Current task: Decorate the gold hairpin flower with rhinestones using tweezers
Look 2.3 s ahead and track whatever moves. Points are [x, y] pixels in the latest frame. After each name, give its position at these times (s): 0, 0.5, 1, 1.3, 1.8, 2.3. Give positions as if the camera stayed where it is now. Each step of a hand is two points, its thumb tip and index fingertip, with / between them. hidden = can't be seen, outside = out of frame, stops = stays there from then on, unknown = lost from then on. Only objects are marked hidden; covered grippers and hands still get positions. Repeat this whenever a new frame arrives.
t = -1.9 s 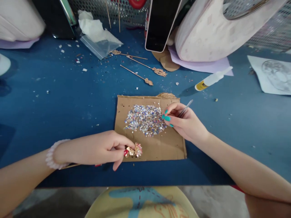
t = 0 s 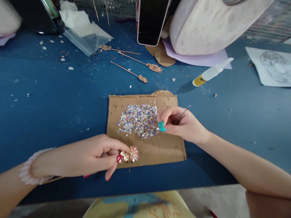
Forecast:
right hand: [160, 129]/[163, 127] [163, 127]/[165, 126] [165, 126]/[166, 126] [169, 126]/[170, 126] [170, 128]/[171, 126] [167, 127]/[169, 126]

